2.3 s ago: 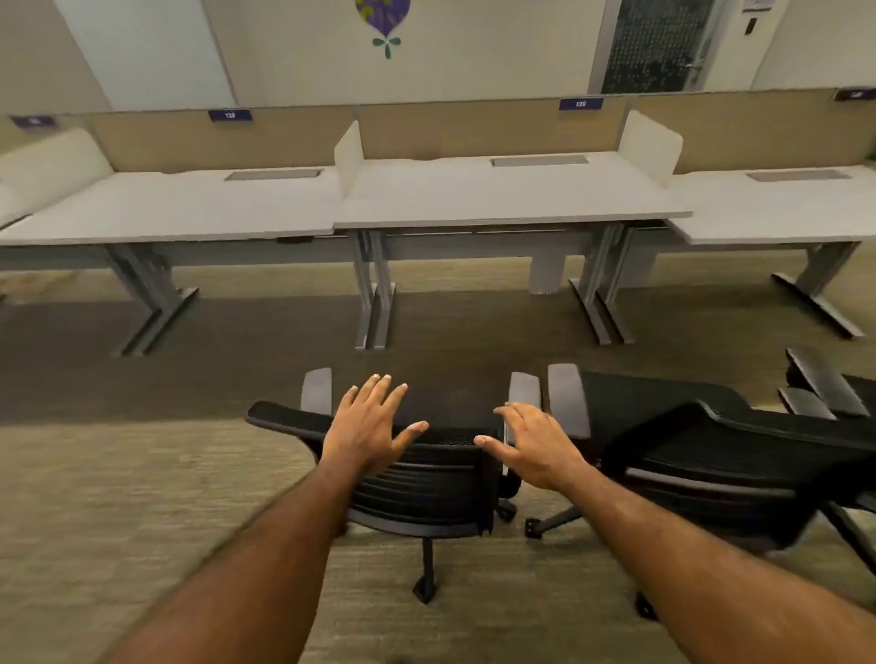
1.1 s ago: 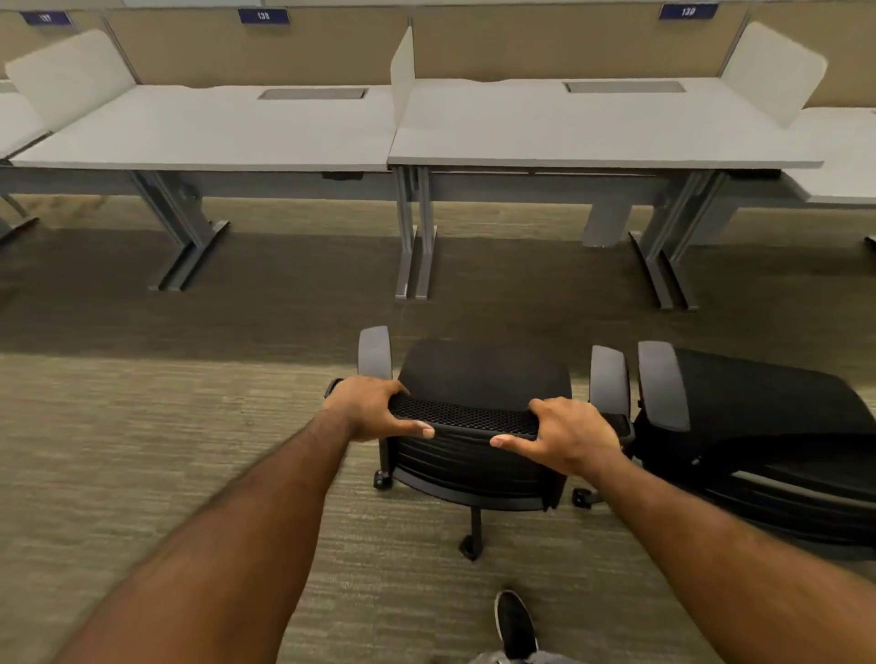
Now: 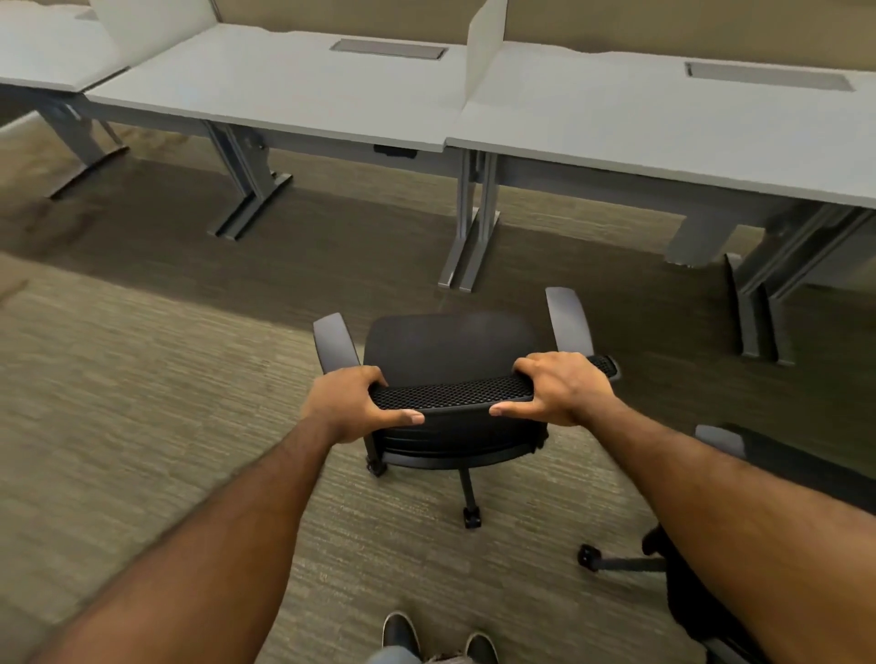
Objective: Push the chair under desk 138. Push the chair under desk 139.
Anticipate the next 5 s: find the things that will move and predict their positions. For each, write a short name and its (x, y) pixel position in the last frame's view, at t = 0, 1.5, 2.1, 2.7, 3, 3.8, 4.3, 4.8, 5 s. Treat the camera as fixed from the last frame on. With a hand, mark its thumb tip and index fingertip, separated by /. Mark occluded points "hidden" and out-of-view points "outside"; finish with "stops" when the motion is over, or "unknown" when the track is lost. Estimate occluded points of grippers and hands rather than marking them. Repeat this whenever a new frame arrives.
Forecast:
black mesh-back office chair: (452, 404) (308, 192) (263, 150) (233, 131) (228, 136) (360, 258) stops
left hand: (422, 409)/(384, 393) (282, 192)/(271, 199) (230, 144)/(228, 150) (198, 114)/(205, 114) (190, 117)/(195, 109) (255, 172)/(258, 150) (332, 223)/(356, 204) (423, 336)/(468, 313) (478, 396)/(535, 373)
right hand: (488, 405)/(520, 377) (325, 185)/(355, 187) (270, 140)/(302, 148) (235, 113)/(264, 124) (234, 111)/(256, 113) (275, 155)/(298, 137) (350, 248)/(397, 238) (435, 385)/(499, 399) (484, 441)/(555, 468)

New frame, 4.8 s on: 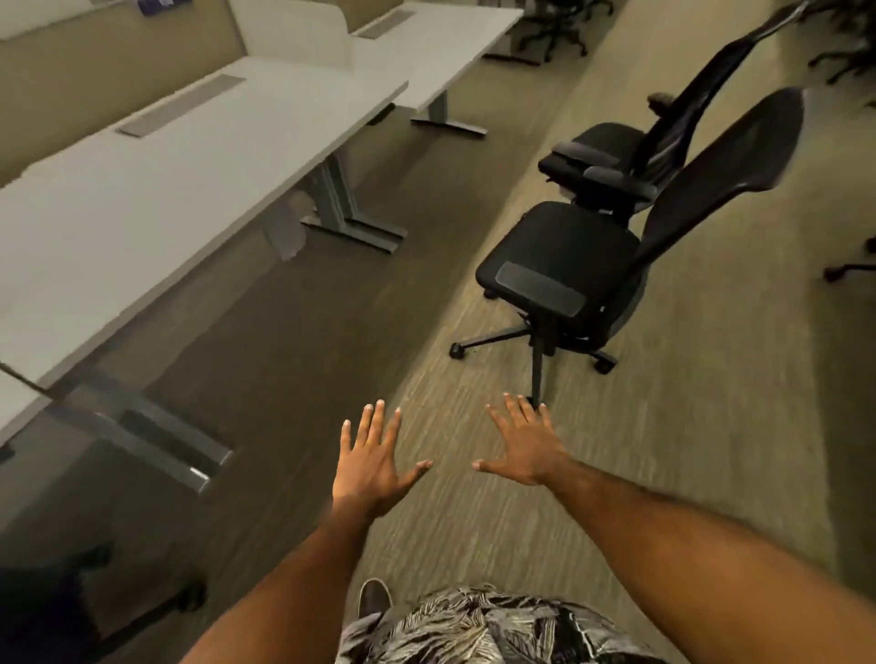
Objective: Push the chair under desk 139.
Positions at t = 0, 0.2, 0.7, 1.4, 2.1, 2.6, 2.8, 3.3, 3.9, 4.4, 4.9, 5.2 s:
black mesh-back office chair: (595, 267) (595, 267) (595, 267) (595, 267) (590, 268) (591, 259) (584, 261) (575, 257) (528, 256) (484, 252) (434, 239) (414, 236)
left hand: (436, 453)/(402, 402) (522, 405)/(496, 352) (672, 307)/(647, 270) (853, 141)/(786, 122) (803, 167)/(732, 159) (818, 144)/(741, 161) (815, 135)/(731, 159) (788, 112)/(709, 149) (691, 123)/(636, 140) (607, 115)/(555, 136) (517, 109)/(471, 143) (473, 110)/(433, 143)
right hand: (480, 457)/(498, 398) (550, 417)/(571, 366) (699, 318)/(734, 287) (827, 183)/(829, 155) (774, 122)/(757, 135) (771, 113)/(743, 133) (761, 111)/(739, 129) (728, 109)/(708, 126) (643, 109)/(642, 122) (576, 104)/(560, 122) (512, 102)/(483, 115) (478, 98)/(451, 111)

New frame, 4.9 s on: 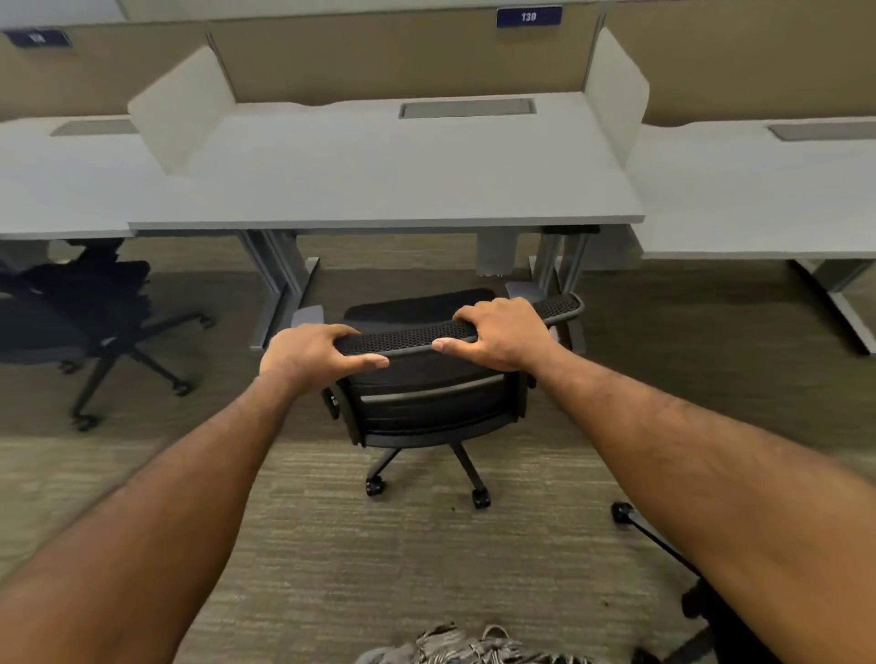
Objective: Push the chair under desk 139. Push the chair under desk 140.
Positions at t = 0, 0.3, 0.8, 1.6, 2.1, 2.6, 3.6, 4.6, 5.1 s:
black mesh-back office chair: (431, 376) (428, 345) (405, 285) (390, 262) (434, 295) stops
black mesh-back office chair: (719, 616) (719, 616) (719, 616) (719, 616) (719, 616) (719, 616) (719, 616) outside outside
left hand: (388, 355)/(363, 333) (379, 304)/(359, 295) (357, 236)/(350, 235) (341, 204)/(340, 200) (399, 317)/(387, 282) (496, 465)/(505, 412) outside outside outside
right hand: (434, 342)/(461, 320) (423, 297)/(445, 283) (444, 223)/(472, 227) (425, 206)/(447, 196) (447, 310)/(484, 275) (546, 504)/(605, 481) outside outside outside

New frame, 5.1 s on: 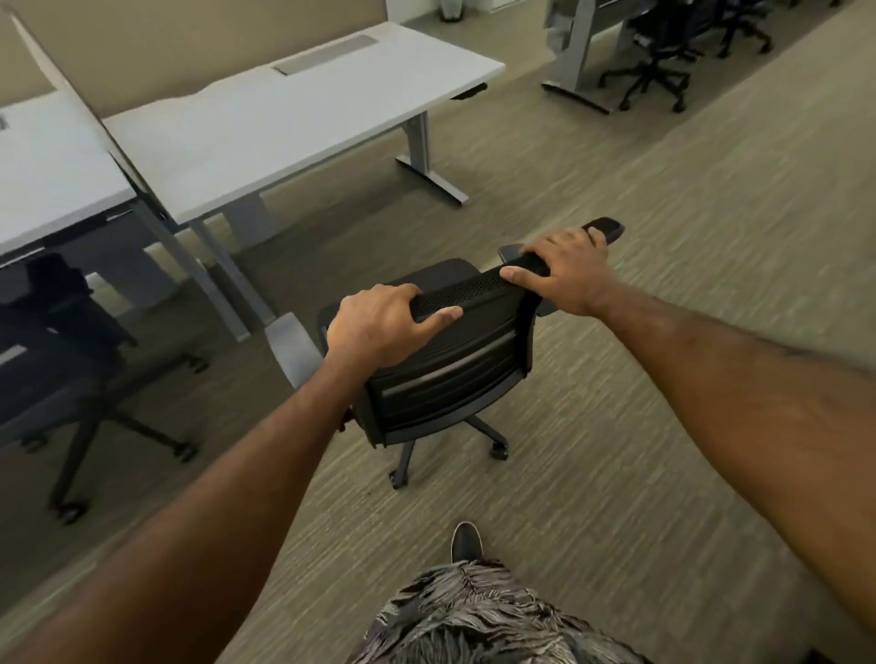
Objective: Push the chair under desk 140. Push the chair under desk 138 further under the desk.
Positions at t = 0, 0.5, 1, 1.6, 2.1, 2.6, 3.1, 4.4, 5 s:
black mesh-back office chair: (438, 356) (439, 296) (438, 239) (434, 180) (421, 139) (421, 117) (425, 110) (395, 110) hidden
left hand: (459, 303)/(419, 304) (454, 220)/(421, 225) (441, 149)/(407, 163) (428, 81)/(400, 118) (413, 53)/(391, 90) (418, 39)/(389, 58) (409, 45)/(386, 58) (348, 261)/(302, 280) (183, 367)/(136, 416)
right hand: (505, 266)/(528, 256) (489, 189)/(508, 192) (471, 135)/(481, 136) (456, 76)/(462, 87) (438, 37)/(442, 59) (434, 30)/(432, 44) (432, 35)/(429, 42) (351, 245)/(321, 234) (190, 346)/(157, 350)

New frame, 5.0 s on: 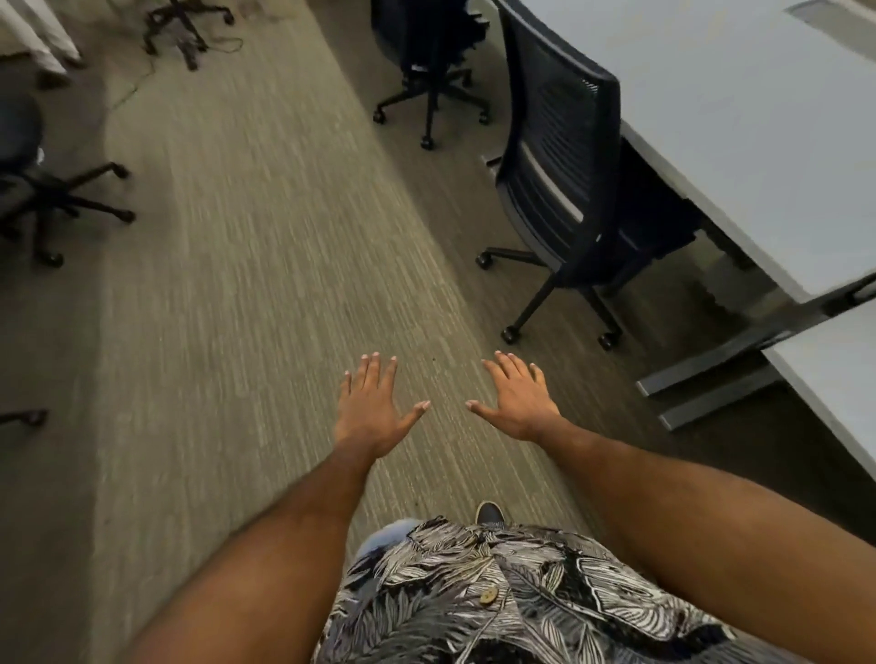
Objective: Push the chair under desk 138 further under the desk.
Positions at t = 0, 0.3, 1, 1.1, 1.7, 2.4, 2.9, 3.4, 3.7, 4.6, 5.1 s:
black mesh-back office chair: (427, 34) (427, 34) (427, 34) (427, 34) (427, 34) (427, 34) (427, 34) (409, 51) (410, 54) (413, 43) (415, 42)
left hand: (423, 394)/(386, 351) (390, 310)/(357, 284) (315, 151)/(296, 131) (316, 134)/(300, 116) (300, 42)/(290, 33) outside outside outside outside outside outside
right hand: (464, 395)/(483, 354) (422, 311)/(438, 282) (370, 156)/(388, 145) (369, 143)/(386, 134) (344, 58)/(368, 48) outside outside outside outside outside outside

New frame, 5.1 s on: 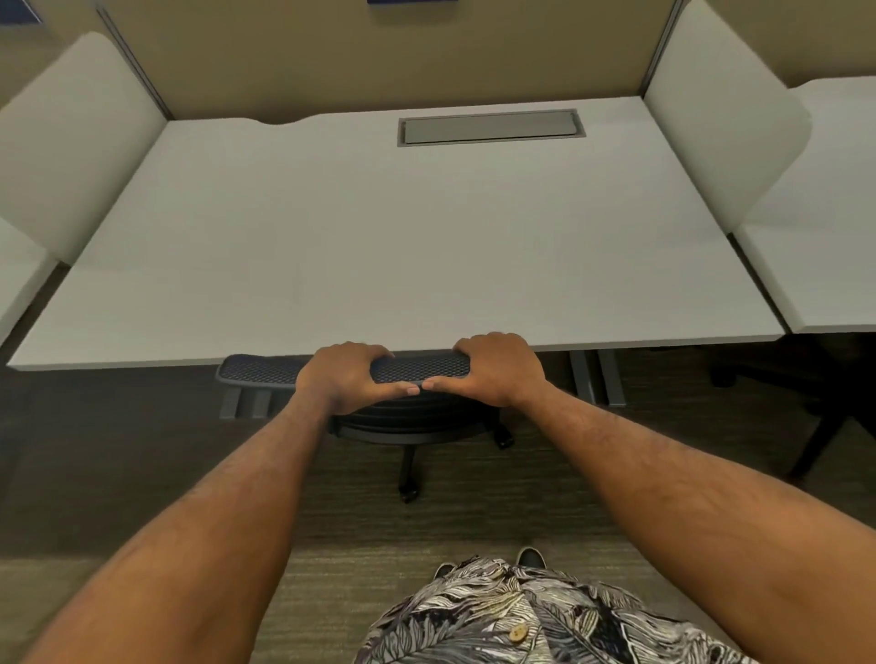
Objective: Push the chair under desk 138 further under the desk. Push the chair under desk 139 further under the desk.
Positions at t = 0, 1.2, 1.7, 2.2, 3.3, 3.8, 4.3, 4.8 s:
black mesh-back office chair: (411, 408) (457, 375) stops
black mesh-back office chair: (821, 390) (821, 390) (821, 390) (821, 390) outside outside outside outside
left hand: (418, 387)/(392, 355) (747, 554)/(721, 469) outside outside outside outside outside outside
right hand: (421, 380)/(462, 368) (785, 572)/(829, 526) outside outside outside outside outside outside

